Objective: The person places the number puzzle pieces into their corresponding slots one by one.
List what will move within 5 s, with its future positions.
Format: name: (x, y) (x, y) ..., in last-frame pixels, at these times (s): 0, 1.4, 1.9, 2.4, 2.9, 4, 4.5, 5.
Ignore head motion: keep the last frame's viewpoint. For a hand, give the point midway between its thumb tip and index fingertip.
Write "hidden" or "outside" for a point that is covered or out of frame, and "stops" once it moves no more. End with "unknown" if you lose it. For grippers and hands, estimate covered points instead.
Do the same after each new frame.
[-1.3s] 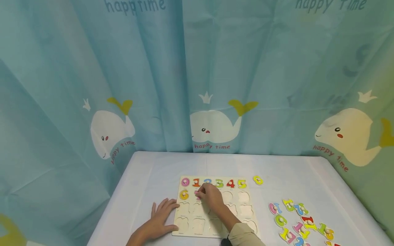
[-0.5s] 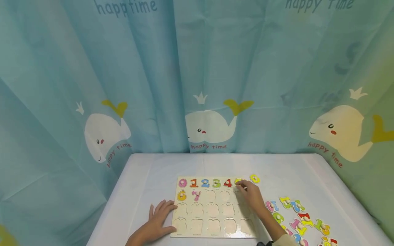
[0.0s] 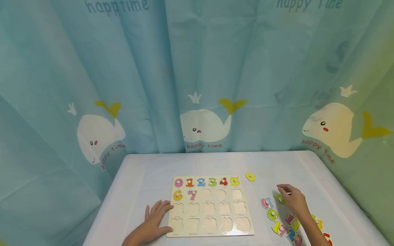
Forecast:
right hand: (279, 189) (302, 203) (300, 204) (300, 203) (297, 204) unknown

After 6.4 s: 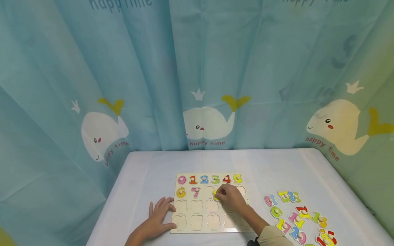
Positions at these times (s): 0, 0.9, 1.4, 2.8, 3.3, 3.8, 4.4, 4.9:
green number 9 puzzle piece: (276, 212) (276, 212) (276, 212) (276, 212) (276, 212) (259, 203) (224, 191) (224, 191)
right hand: (217, 196) (212, 192) (252, 187) unknown

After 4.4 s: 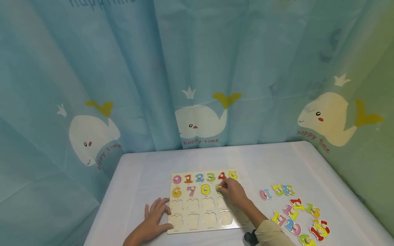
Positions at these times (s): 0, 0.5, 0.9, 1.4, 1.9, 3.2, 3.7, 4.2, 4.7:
right hand: (220, 191) (219, 190) (234, 181) (277, 177) (294, 187) (296, 189) (304, 196) (302, 214) (287, 200)

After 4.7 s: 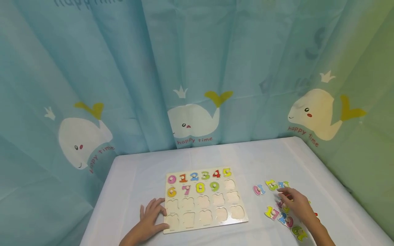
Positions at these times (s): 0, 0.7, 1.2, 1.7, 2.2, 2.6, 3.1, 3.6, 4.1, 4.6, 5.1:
blue and pink number 10 puzzle piece: (259, 190) (255, 188) (240, 185) (230, 186) stops
yellow and red number 11 puzzle piece: (289, 197) (289, 197) (289, 197) (289, 197) (289, 197) (289, 197) (289, 197) (289, 197) (282, 194) (189, 206) (170, 206)
left hand: (167, 222) (168, 222) (167, 222) (167, 222) (167, 222) (167, 221) (167, 222) (167, 222) (166, 222) (167, 219) (167, 213)
right hand: (279, 194) (256, 189) (241, 186) (232, 186) (230, 185) (230, 185) (260, 173) unknown

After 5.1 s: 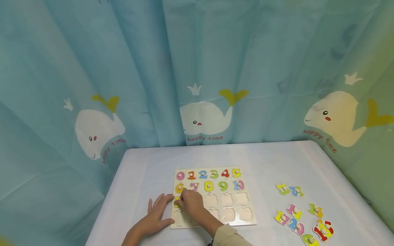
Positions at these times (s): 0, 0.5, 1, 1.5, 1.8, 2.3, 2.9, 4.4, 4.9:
green and blue number 12 puzzle piece: (296, 191) (296, 191) (296, 191) (296, 191) (296, 191) (294, 191) (218, 199) (196, 201) (196, 201)
yellow and green number 13 puzzle piece: (283, 189) (283, 189) (283, 189) (283, 189) (283, 189) (283, 189) (283, 189) (282, 187) (269, 185)
right hand: (178, 203) (182, 202) (219, 187) (269, 186) (296, 190) (294, 193) (220, 200) (278, 185) (268, 185)

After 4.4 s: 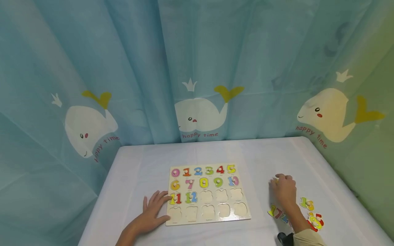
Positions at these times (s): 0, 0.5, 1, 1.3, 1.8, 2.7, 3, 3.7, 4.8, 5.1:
yellow and green number 13 puzzle piece: (276, 182) (263, 180) (207, 196) stops
pink and yellow number 14 puzzle piece: (288, 206) (288, 206) (288, 206) (288, 206) (288, 206) (285, 205) (251, 193) (220, 195) stops
orange and red number 15 puzzle piece: (318, 217) (318, 217) (318, 217) (318, 217) (318, 217) (318, 217) (318, 217) (318, 217) (318, 217) (307, 201)
right hand: (272, 180) (263, 180) (207, 196) (203, 196) (215, 191) (282, 200) (250, 192) (220, 194) (314, 218) (304, 203)

